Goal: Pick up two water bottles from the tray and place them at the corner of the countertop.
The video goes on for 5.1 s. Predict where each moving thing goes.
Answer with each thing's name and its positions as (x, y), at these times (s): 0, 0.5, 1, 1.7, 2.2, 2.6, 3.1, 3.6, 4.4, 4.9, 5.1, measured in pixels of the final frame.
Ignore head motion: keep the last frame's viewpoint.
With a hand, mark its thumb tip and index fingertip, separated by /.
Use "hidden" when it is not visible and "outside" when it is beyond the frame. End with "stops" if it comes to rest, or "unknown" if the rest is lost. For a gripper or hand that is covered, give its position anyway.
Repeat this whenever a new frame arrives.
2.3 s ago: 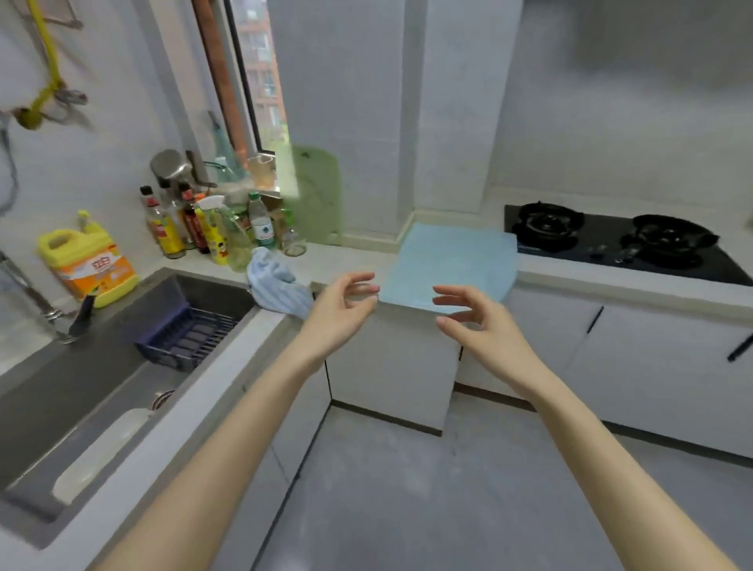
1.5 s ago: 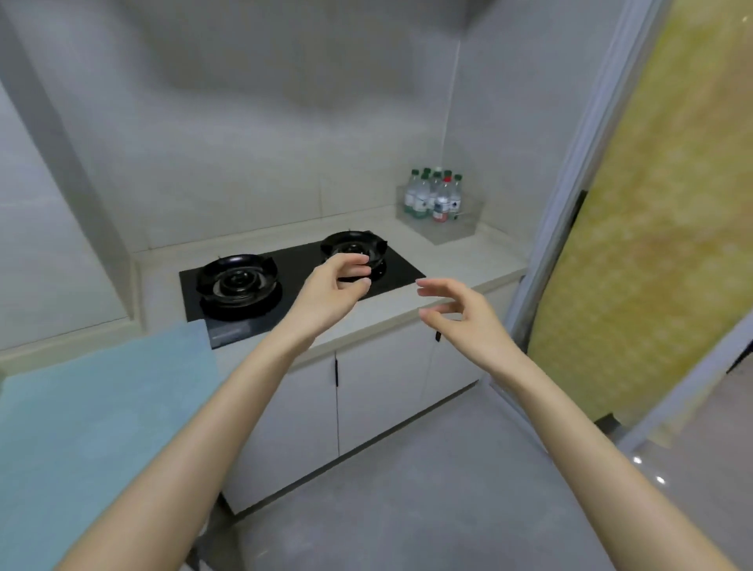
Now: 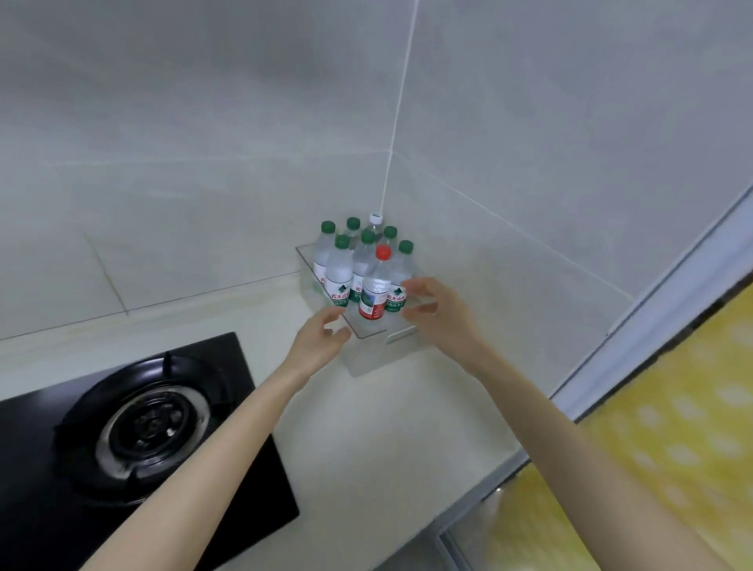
red-capped water bottle: (375, 286) (375, 286) (376, 285) (366, 252) (341, 261) (342, 259) (332, 271) (259, 309) hidden hidden hidden
green-capped water bottle: (399, 277) (399, 277) (399, 277) (399, 277) (399, 277) (399, 277) (392, 273) (366, 256) hidden hidden hidden
left hand: (349, 328)/(345, 308) (354, 320)/(338, 297) (355, 319)/(338, 297) (385, 272)/(365, 236) (369, 271)/(344, 244) (378, 264)/(346, 240) (369, 273)/(335, 254) (318, 310)/(270, 291) unknown
right hand: (405, 309)/(403, 286) (392, 264)/(388, 244) (374, 260)/(380, 254) (385, 203)/(376, 166) (396, 239)/(396, 216) (397, 263)/(403, 250) (388, 252)/(390, 247) (357, 212)/(354, 197) unknown

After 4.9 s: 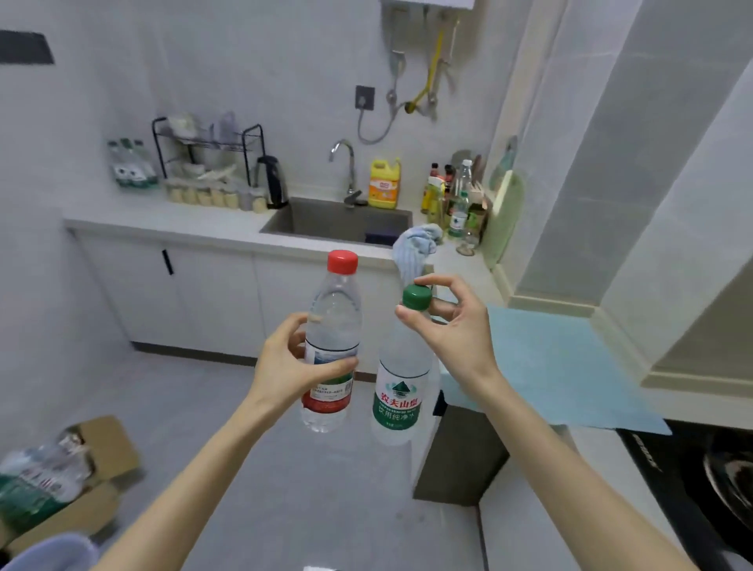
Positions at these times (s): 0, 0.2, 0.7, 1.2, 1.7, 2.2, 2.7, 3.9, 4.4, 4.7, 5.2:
red-capped water bottle: (332, 344) (264, 298) (143, 231) (80, 184) (89, 160) (101, 158) (116, 171) (111, 161) stops
green-capped water bottle: (402, 366) (329, 310) (207, 240) (135, 199) (133, 172) (137, 163) (141, 168) (148, 168) (156, 164) (156, 164) (158, 158)
left hand: (352, 366)/(327, 325) (285, 314)/(260, 285) (166, 240)/(138, 221) (98, 194)/(73, 176) (103, 165)/(82, 155) (112, 162)/(93, 155) (123, 174)/(111, 166) (113, 155)/(113, 147) (113, 154)/(115, 149) (113, 156)/(114, 150) (100, 166)/(100, 161)
right hand: (398, 311)/(416, 285) (315, 266)/(329, 244) (185, 200)/(192, 182) (114, 163)/(122, 150) (114, 144)/(121, 133) (120, 141)/(122, 134) (126, 151)/(130, 143) (141, 145)/(143, 144) (150, 137)/(148, 139) (151, 137)/(149, 141) (103, 152)/(102, 148)

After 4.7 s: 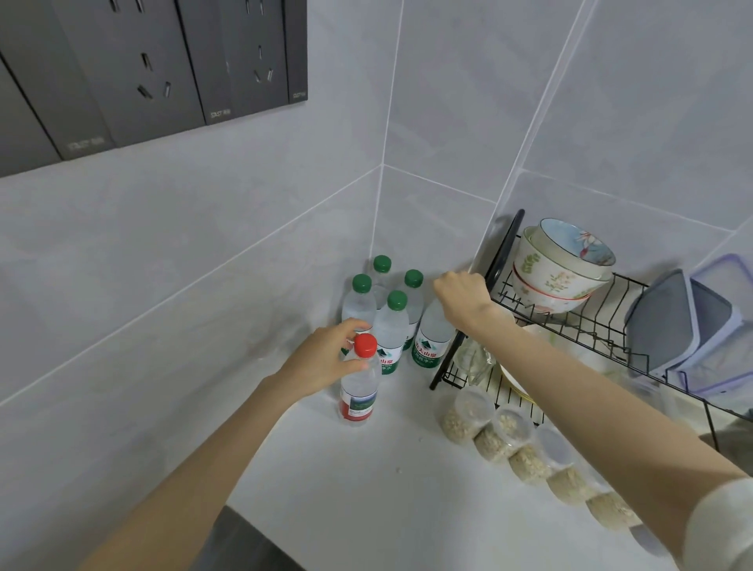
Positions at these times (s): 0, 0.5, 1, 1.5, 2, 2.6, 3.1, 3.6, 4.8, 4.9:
red-capped water bottle: (360, 380) (359, 383) (396, 376) (428, 352) (425, 352) (427, 357) (427, 357) (427, 357) hidden hidden
green-capped water bottle: (434, 331) (441, 312) (441, 312) (441, 312) (441, 312) (441, 312) (441, 312) (441, 312) hidden hidden
left hand: (370, 365)/(371, 330) (331, 381)/(334, 361) (374, 393)/(382, 364) (412, 379)/(411, 349) (411, 373)/(409, 345) (414, 340)/(420, 317) (502, 438)/(524, 407) outside unknown
right hand: (463, 293)/(447, 291) (353, 359)/(348, 334) (411, 350)/(402, 331) (437, 331)/(425, 319) (436, 330)/(427, 304) (514, 369)/(506, 332) (650, 520)/(656, 463) unknown

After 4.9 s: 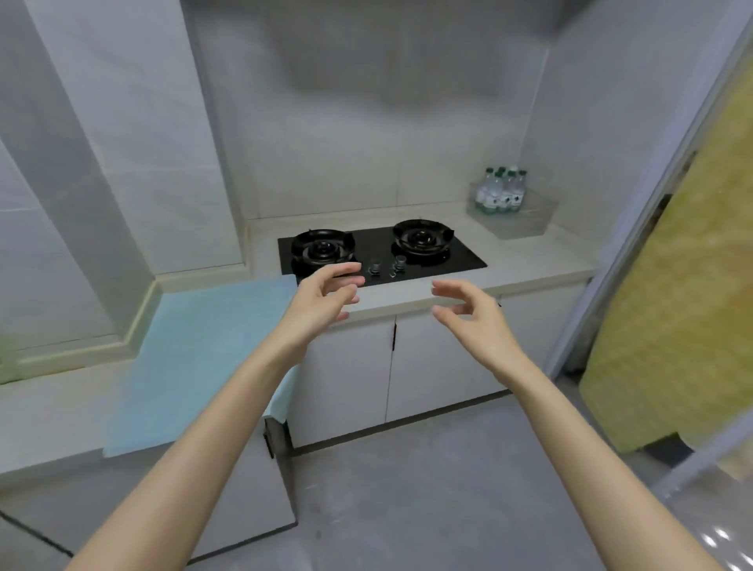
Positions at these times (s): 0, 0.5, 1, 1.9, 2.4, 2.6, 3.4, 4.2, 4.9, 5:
green-capped water bottle: (492, 194) (492, 194) (492, 194) (497, 190) (495, 194) (501, 187) (528, 162) (494, 171) (486, 173) (486, 172)
left hand: (349, 283)/(362, 263) (454, 203)/(461, 193) (506, 179)/(511, 170) (508, 175)/(494, 174) (506, 178)/(500, 177) (510, 168)/(502, 168) (545, 132)/(540, 130) (509, 158)/(493, 147) (498, 162)/(484, 148) (498, 161)/(484, 147)
right hand: (435, 305)/(431, 281) (503, 222)/(502, 208) (547, 183)/(545, 174) (541, 166)/(537, 160) (532, 171)/(529, 166) (532, 170)/(530, 165) (537, 172)/(537, 159) (516, 169)/(511, 168) (507, 174)/(509, 175) (510, 166)/(513, 167)

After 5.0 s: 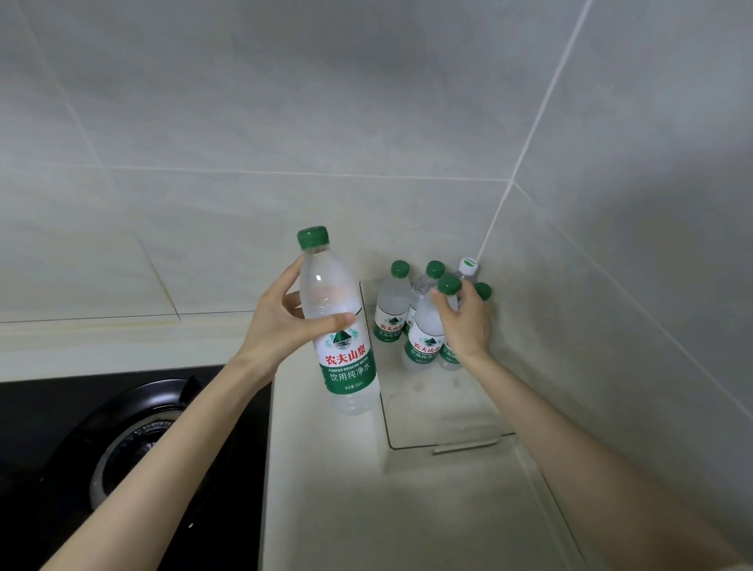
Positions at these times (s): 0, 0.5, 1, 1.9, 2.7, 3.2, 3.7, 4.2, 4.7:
green-capped water bottle: (337, 320) (306, 377) hidden hidden hidden hidden hidden hidden hidden
green-capped water bottle: (432, 321) (431, 328) outside hidden hidden hidden hidden hidden hidden
left hand: (348, 323)/(324, 256) (326, 369)/(273, 275) unknown
right hand: (432, 291)/(441, 293) (437, 255)/(445, 247) outside unknown

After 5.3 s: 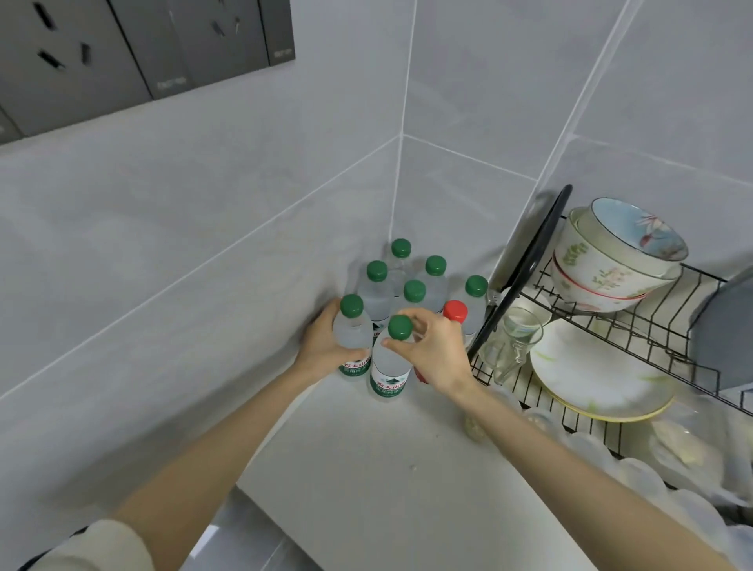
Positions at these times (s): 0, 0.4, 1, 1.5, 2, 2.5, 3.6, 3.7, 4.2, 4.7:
left hand: (373, 356)/(358, 311) (362, 330)/(353, 301) (358, 322)/(352, 295) (339, 330)/(342, 298) (422, 468)/(428, 416) outside unknown
right hand: (383, 343)/(392, 322) (393, 341)/(386, 319) (382, 336)/(386, 315) (421, 344)/(423, 297) (538, 484)/(518, 412) outside unknown

